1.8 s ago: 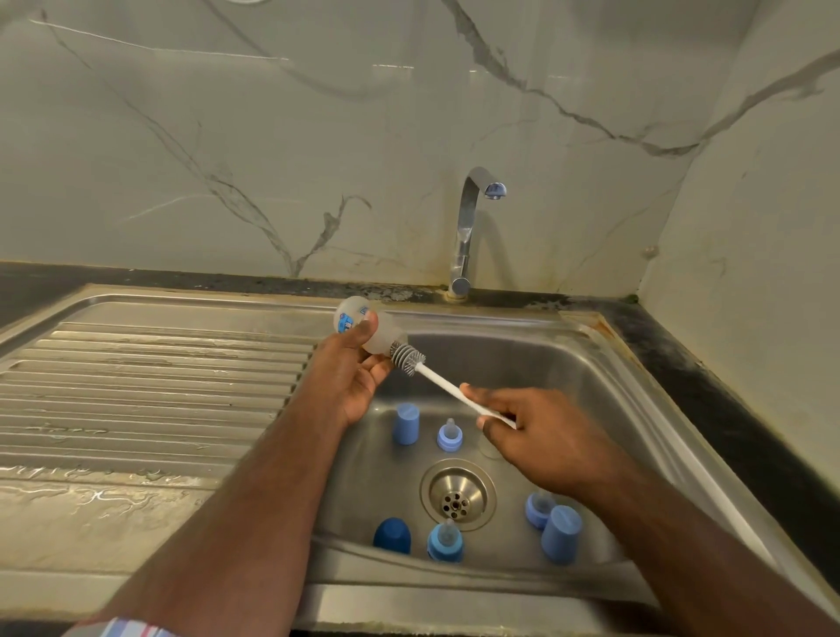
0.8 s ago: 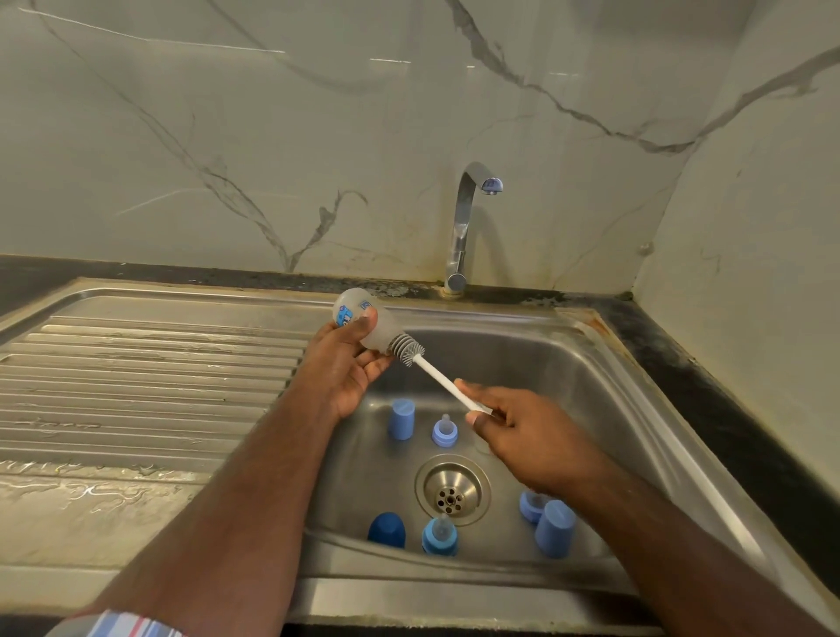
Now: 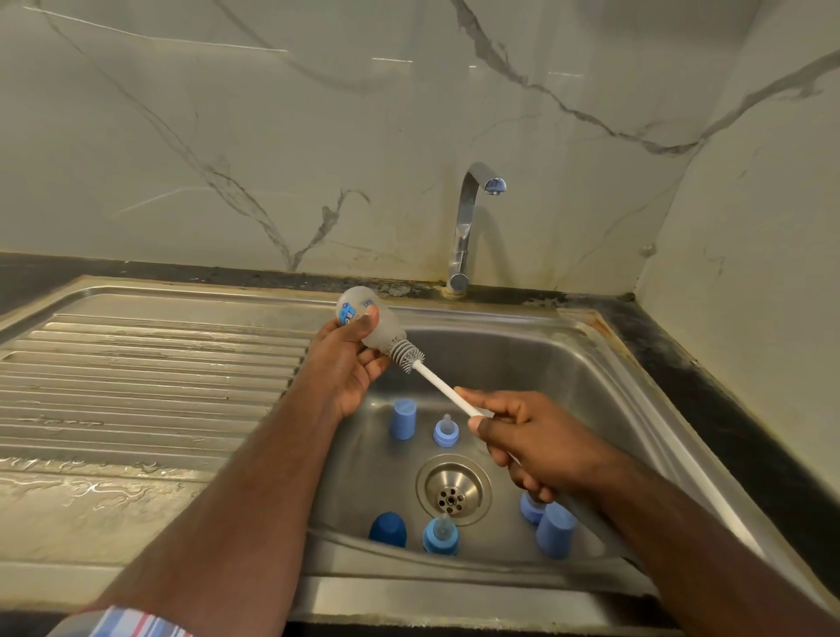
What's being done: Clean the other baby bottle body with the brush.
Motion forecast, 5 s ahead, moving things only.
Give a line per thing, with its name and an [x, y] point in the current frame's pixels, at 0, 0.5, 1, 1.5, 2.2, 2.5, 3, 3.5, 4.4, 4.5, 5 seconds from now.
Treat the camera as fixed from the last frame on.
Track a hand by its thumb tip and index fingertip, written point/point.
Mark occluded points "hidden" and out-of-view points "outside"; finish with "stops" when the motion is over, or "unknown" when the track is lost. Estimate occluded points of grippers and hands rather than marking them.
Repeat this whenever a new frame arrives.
clear baby bottle with blue print: [370, 319] [367, 318] [395, 328] [401, 337] [403, 338] [404, 341] [400, 333] [403, 334] stops
white bottle brush: [463, 403] [471, 393] [478, 374] [474, 370] [478, 369] [484, 372] [493, 371] [489, 372] [485, 373] [470, 380] [496, 371]
left hand: [377, 314]/[374, 316] [371, 306]/[374, 314] [393, 315]/[402, 325] [406, 322]/[412, 329] [422, 355]/[406, 319] [421, 361]/[409, 319] [416, 356]/[404, 315] [414, 339]/[402, 317] [421, 355]/[399, 318] stops
right hand: [476, 415]/[452, 381] [486, 409]/[468, 377] [484, 386]/[471, 350] [482, 379]/[472, 340] [487, 384]/[478, 345] [491, 385]/[484, 347] [496, 380]/[491, 343] [495, 382]/[489, 347] [490, 381]/[485, 343] [479, 390]/[469, 350] [498, 380]/[494, 342]

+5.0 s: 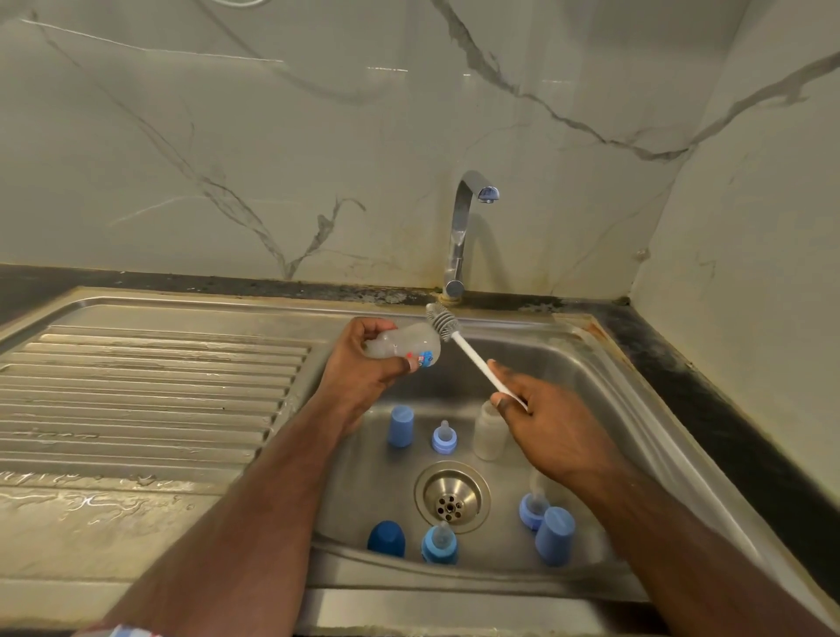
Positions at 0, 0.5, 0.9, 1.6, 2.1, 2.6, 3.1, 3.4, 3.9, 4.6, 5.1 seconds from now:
white bottle brush: [492, 377] [481, 382] [474, 381] [473, 385] [497, 378] [477, 385] [466, 388] [475, 386] [484, 382] [461, 387] [490, 375]
right hand: [494, 386]/[489, 348] [485, 390]/[481, 355] [480, 392]/[473, 354] [481, 395]/[471, 357] [497, 386]/[496, 350] [484, 387]/[472, 355] [475, 395]/[463, 360] [482, 391]/[472, 358] [489, 388]/[482, 356] [470, 393]/[456, 360] [492, 381]/[487, 346]

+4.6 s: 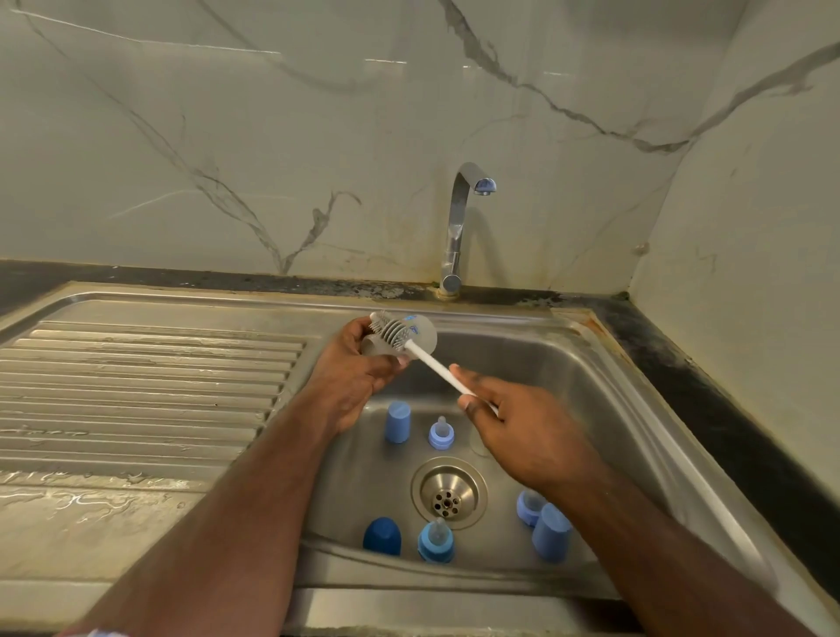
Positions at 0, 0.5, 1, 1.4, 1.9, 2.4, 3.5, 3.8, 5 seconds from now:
clear baby bottle with blue print: [404, 336] [399, 335] [394, 324] [397, 335] [404, 337] [404, 338] [382, 330] [383, 341] [380, 349]
white bottle brush: [457, 384] [487, 371] [479, 371] [478, 371] [481, 372] [480, 373] [467, 382] [466, 375] [462, 376]
left hand: [408, 364]/[397, 327] [403, 358]/[395, 321] [393, 340]/[382, 316] [403, 365]/[396, 315] [409, 354]/[393, 323] [408, 349]/[393, 323] [375, 319]/[376, 318] [363, 317]/[395, 331] [371, 335]/[402, 353]
right hand: [466, 389]/[452, 356] [488, 377]/[484, 341] [483, 382]/[478, 343] [481, 380]/[477, 340] [482, 382]/[475, 342] [482, 380]/[478, 342] [475, 391]/[463, 359] [470, 387]/[459, 353] [469, 395]/[455, 359]

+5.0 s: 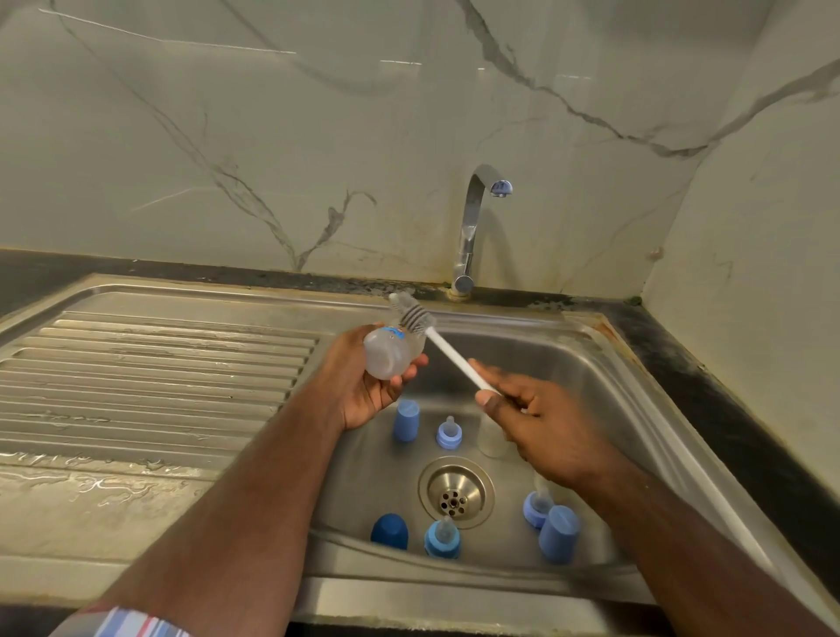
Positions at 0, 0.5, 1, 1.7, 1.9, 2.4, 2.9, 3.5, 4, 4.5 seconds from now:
clear baby bottle with blue print: [392, 347] [389, 343] [395, 346] [407, 345] [407, 335] [411, 335] [406, 332] [407, 331] [410, 334] [413, 340]
white bottle brush: [474, 376] [486, 377] [487, 372] [488, 379] [490, 370] [479, 380] [500, 368] [493, 369] [486, 373] [486, 377]
left hand: [384, 333]/[414, 351] [381, 330]/[414, 347] [387, 327]/[414, 353] [414, 331]/[414, 323] [418, 337]/[413, 321] [417, 349]/[398, 322] [418, 341]/[397, 292] [425, 357]/[402, 312] [428, 361]/[406, 317] [430, 365]/[408, 325]
right hand: [480, 394]/[467, 359] [486, 387]/[477, 353] [489, 386]/[482, 351] [490, 389]/[481, 355] [492, 382]/[487, 344] [485, 383]/[479, 350] [501, 377]/[498, 344] [493, 375]/[487, 341] [492, 378]/[486, 346] [488, 383]/[480, 350]

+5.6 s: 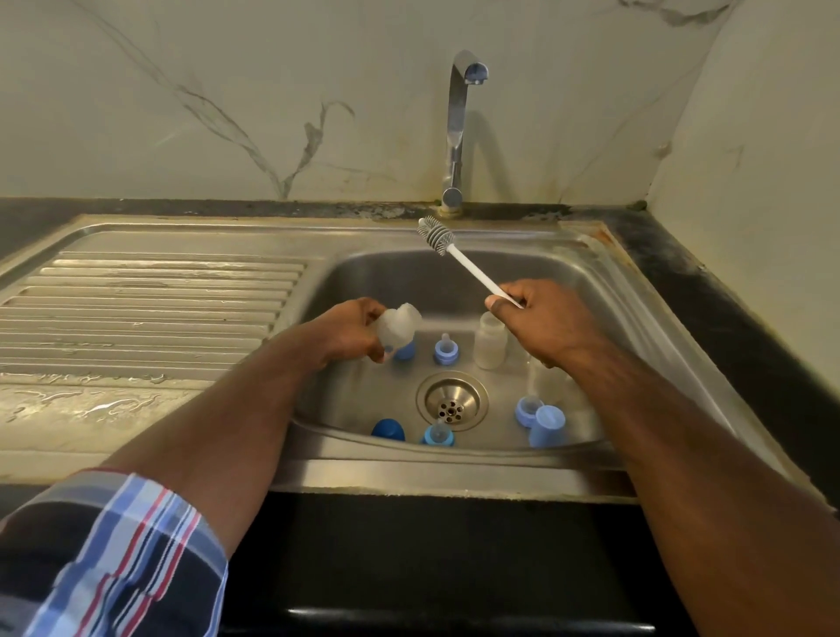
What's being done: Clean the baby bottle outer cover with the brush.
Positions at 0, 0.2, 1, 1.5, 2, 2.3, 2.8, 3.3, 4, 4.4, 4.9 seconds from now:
clear baby bottle with blue print: [395, 328] [391, 353] [375, 386] [369, 381] [360, 375] stops
white bottle brush: [491, 285] [487, 287] [482, 296] [486, 299] [481, 303] [481, 303] [479, 291] [443, 301] [441, 295] [443, 300] [439, 310]
dark blue bottle cover: [387, 429] [387, 429] [387, 429] [387, 429] [405, 420] [416, 415] [366, 273] [363, 274] [376, 260] stops
left hand: [387, 360]/[386, 322] [385, 386]/[382, 338] [348, 403]/[368, 358] [404, 406]/[416, 398] [395, 426]/[409, 415] [413, 405]/[428, 397] [356, 258]/[371, 258] [364, 252]/[368, 266] [369, 241]/[377, 244] stops
right hand: [492, 292]/[490, 304] [488, 295]/[491, 312] [482, 305]/[485, 318] [484, 308]/[489, 321] [480, 315]/[486, 329] [478, 315]/[484, 327] [482, 296]/[473, 288] [456, 309]/[436, 276] [452, 308]/[433, 269] [453, 309]/[434, 276] [441, 316]/[427, 286]

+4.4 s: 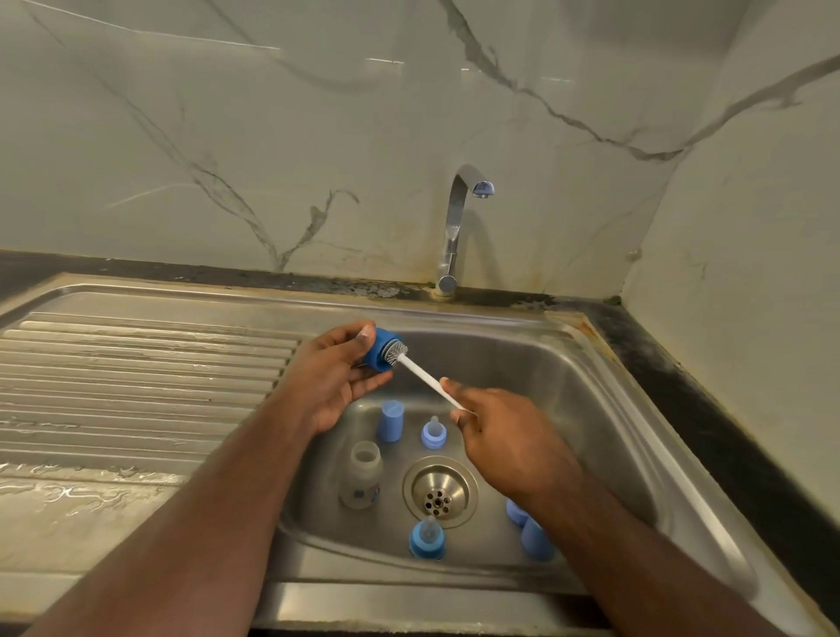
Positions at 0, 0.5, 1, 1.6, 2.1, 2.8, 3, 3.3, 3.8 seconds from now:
white bottle brush: [445, 393] [441, 403] [428, 404] [447, 385] [437, 390] [457, 387] [448, 391] [436, 399] [444, 388]
dark blue bottle cover: [381, 349] [380, 350] [376, 339] [374, 342] [373, 345] [356, 336] [362, 337] [368, 343] [369, 361]
left hand: [373, 331]/[378, 329] [370, 330]/[376, 331] [362, 326]/[368, 320] [367, 331]/[368, 321] [368, 333]/[366, 323] [348, 325]/[350, 325] [349, 326]/[357, 326] [361, 338]/[368, 320] [375, 336]/[373, 347]
right hand: [456, 404]/[437, 367] [444, 411]/[429, 377] [436, 419]/[419, 389] [463, 392]/[447, 354] [452, 405]/[434, 364] [470, 395]/[455, 374] [458, 392]/[446, 373] [447, 404]/[432, 381] [456, 397]/[442, 364]

